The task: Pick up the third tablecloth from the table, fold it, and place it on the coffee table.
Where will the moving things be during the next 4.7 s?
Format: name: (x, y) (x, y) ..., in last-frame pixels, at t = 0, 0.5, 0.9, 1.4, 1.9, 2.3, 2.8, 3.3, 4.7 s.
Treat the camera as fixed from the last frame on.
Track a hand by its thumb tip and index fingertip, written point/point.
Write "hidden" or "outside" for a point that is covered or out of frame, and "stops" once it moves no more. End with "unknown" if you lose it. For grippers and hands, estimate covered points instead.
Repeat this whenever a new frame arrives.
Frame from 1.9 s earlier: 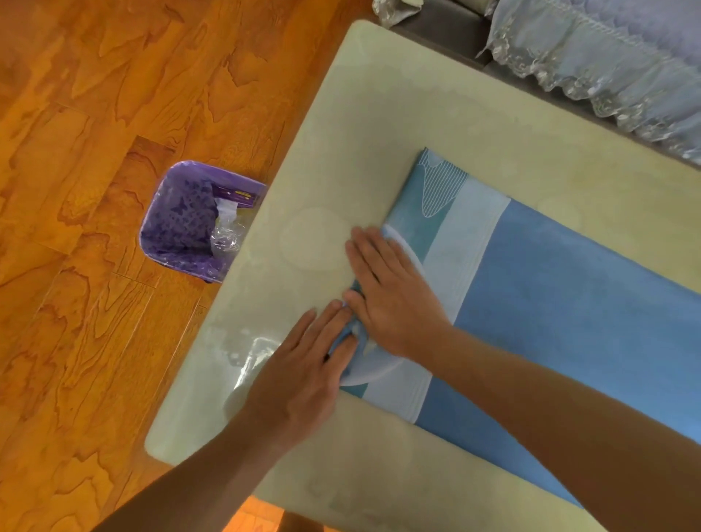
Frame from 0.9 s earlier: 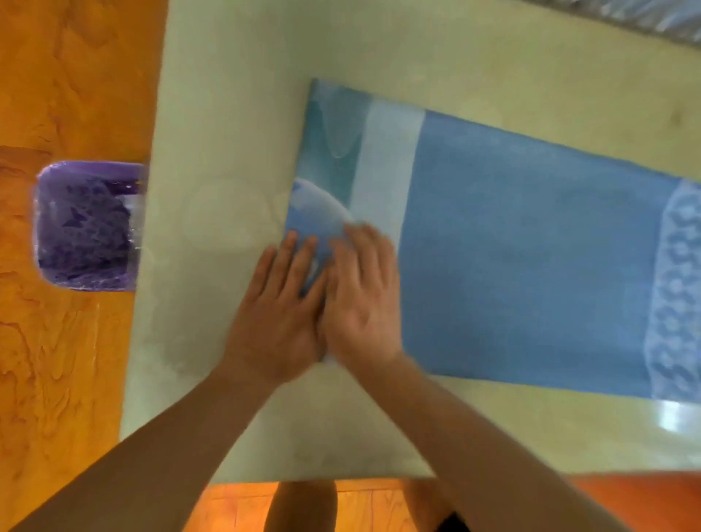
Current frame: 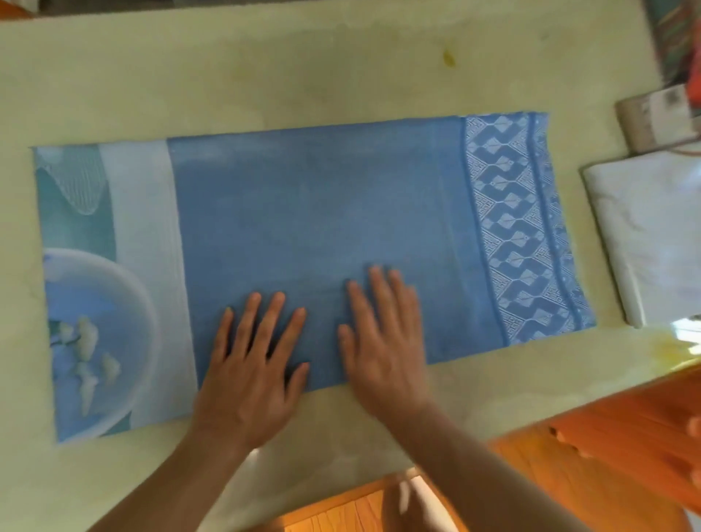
blue patterned tablecloth: (318, 258) (318, 258) (318, 258) (318, 258) (318, 258) (318, 258) (318, 258) (318, 258) (235, 275)
left hand: (300, 361)/(290, 310) (302, 358)/(286, 309) (337, 278)/(315, 260) (366, 123)/(362, 127) (423, 194)/(413, 154) (390, 331)/(370, 297) (375, 348)/(357, 296) (367, 355)/(320, 289) (93, 372)/(108, 370)
right hand: (351, 318)/(362, 283) (497, 299)/(514, 264) (558, 253)/(566, 224) (515, 115)/(512, 116) (514, 129)/(507, 102) (415, 317)/(421, 281) (579, 304)/(619, 287) (546, 301)/(544, 301) (144, 289)/(162, 258)

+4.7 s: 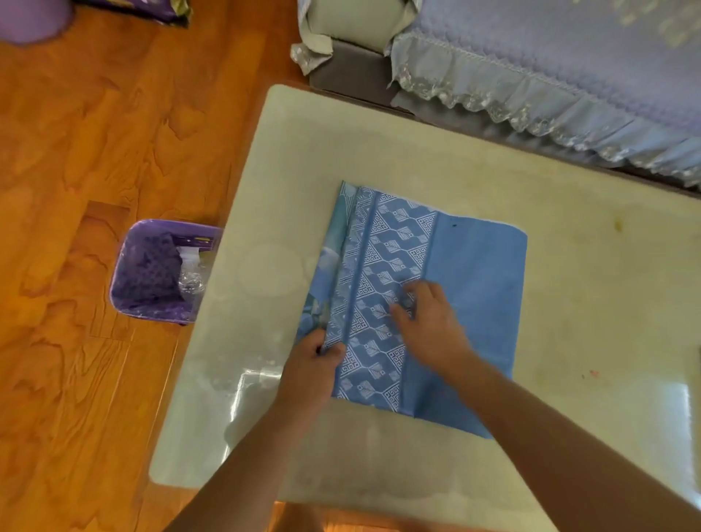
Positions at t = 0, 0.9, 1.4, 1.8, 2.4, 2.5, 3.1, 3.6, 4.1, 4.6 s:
blue patterned tablecloth: (416, 313) (411, 314) (409, 316) (406, 315) (405, 310) (406, 310) (401, 314) (408, 299) stops
left hand: (343, 343)/(347, 346) (306, 333)/(308, 342) (314, 338)/(323, 334) (310, 335)/(320, 339) (302, 332)/(309, 347) (302, 333)/(306, 346) (302, 345)/(298, 318) (350, 344)/(346, 308) (413, 378)/(405, 329) (441, 397)/(445, 350)
right hand: (394, 303)/(402, 286) (392, 293)/(396, 260) (324, 233)/(348, 191) (337, 225)/(319, 222) (346, 203)/(346, 196) (344, 197)/(347, 189) (349, 185)/(348, 188) (366, 351)/(374, 323) (468, 371)/(482, 335) (480, 264)/(493, 234)

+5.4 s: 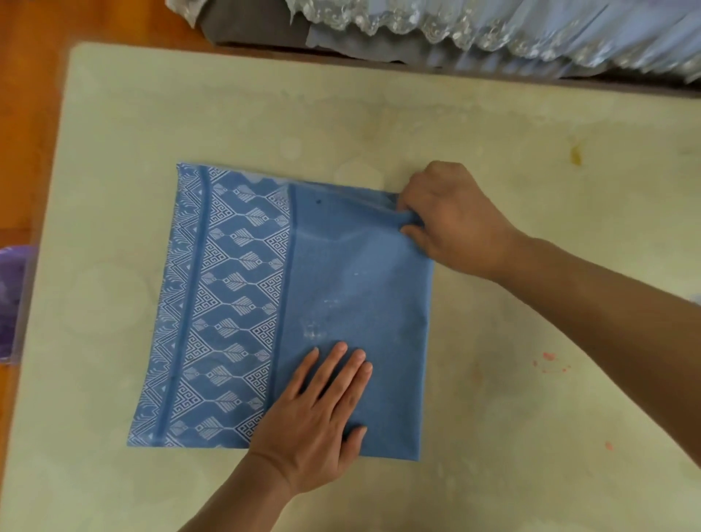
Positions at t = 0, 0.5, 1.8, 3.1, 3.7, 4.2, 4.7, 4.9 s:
blue patterned tablecloth: (290, 310) (285, 316) (290, 328) (288, 326) (293, 318) stops
left hand: (358, 424)/(357, 362) (356, 423)/(357, 361) (327, 255)/(353, 240) (352, 254)/(358, 238) (312, 254)/(309, 209) (305, 238)/(296, 191) (171, 377)/(140, 350) (213, 454)/(203, 458)
right hand: (411, 218)/(409, 209) (395, 196)/(426, 215) (450, 215)/(429, 211) (436, 240)/(415, 220) (411, 213)/(423, 170) (410, 208)/(439, 173) (422, 352)/(458, 326) (401, 406)/(423, 393)

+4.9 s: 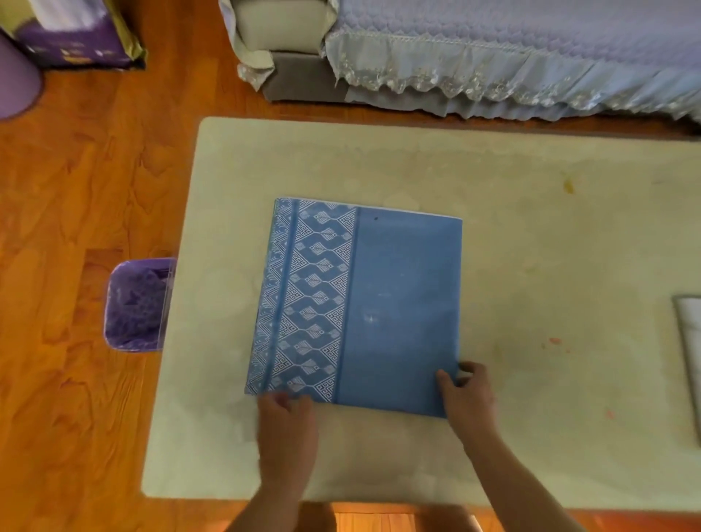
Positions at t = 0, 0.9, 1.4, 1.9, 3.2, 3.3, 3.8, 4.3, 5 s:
blue patterned tablecloth: (359, 305) (383, 307) (410, 331) (413, 330) (406, 281) (406, 273) (402, 274) stops
left hand: (307, 399)/(298, 404) (381, 382)/(368, 367) (334, 397)/(336, 404) (300, 397)/(327, 354) (323, 306)/(327, 311) (318, 290)/(323, 302) (317, 281)/(321, 307) (317, 293)/(303, 291) (361, 280)/(351, 246)
right hand: (439, 373)/(455, 366) (482, 265)/(488, 263) (517, 396)/(525, 390) (520, 354)/(498, 338) (507, 269)/(490, 273) (515, 243)/(489, 268) (497, 275)/(500, 293) (499, 272)/(499, 284) (356, 268)/(361, 239)

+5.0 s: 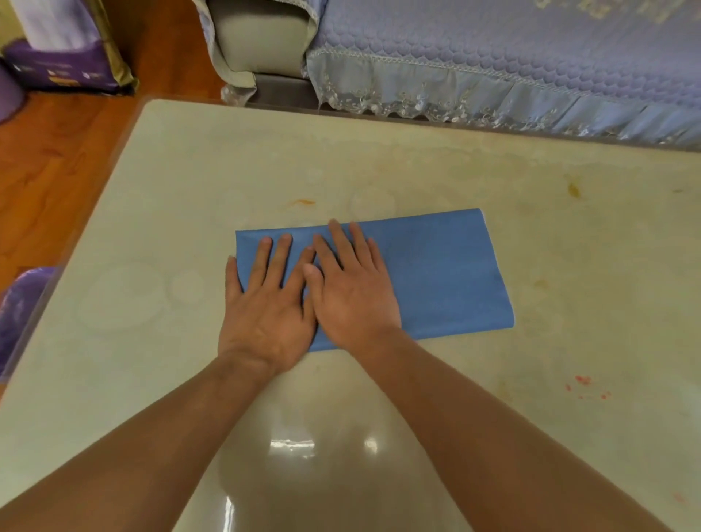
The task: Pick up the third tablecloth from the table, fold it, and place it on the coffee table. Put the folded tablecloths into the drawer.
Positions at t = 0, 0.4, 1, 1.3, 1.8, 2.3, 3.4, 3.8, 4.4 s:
blue patterned tablecloth: (372, 281) (372, 281) (372, 281) (372, 281) (372, 281) (368, 271) (425, 434) stops
left hand: (315, 283)/(305, 238) (325, 284)/(309, 243) (312, 267)/(294, 225) (309, 257)/(283, 215) (287, 273)/(238, 254) (296, 248)/(299, 237) (405, 477)/(389, 404) (410, 466)/(386, 398) outside
right hand: (309, 266)/(320, 233) (455, 263)/(473, 229) (402, 258)/(415, 220) (416, 238)/(446, 207) (451, 241)/(463, 218) (472, 251)/(505, 234) (516, 475)/(540, 421) (521, 478)/(546, 419) outside

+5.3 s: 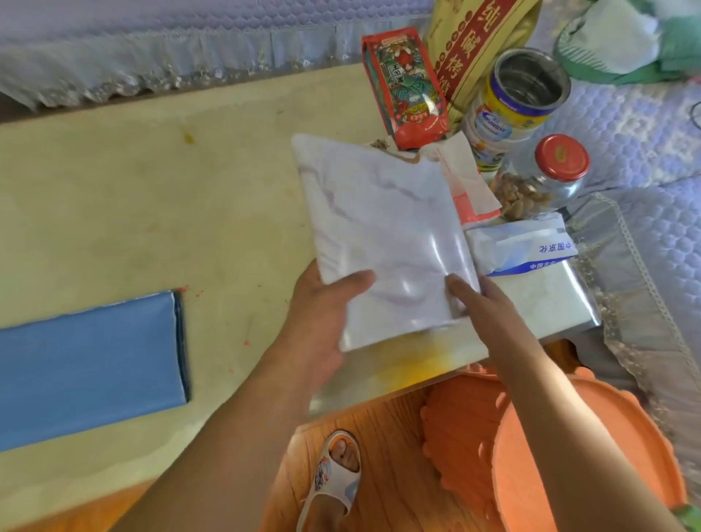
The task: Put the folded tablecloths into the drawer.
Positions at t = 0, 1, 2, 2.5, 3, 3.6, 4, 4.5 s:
white marble-patterned tablecloth: (383, 239) (246, 430) (184, 444) (215, 443) outside outside outside outside
left hand: (377, 283)/(367, 253) (253, 430)/(245, 359) (198, 399)/(158, 380) (151, 369)/(151, 389) outside outside outside outside/(62, 528)
right hand: (447, 276)/(449, 273) (289, 469)/(298, 456) (141, 509)/(182, 424) (199, 354)/(228, 316) outside outside outside (133, 511)/(148, 520)

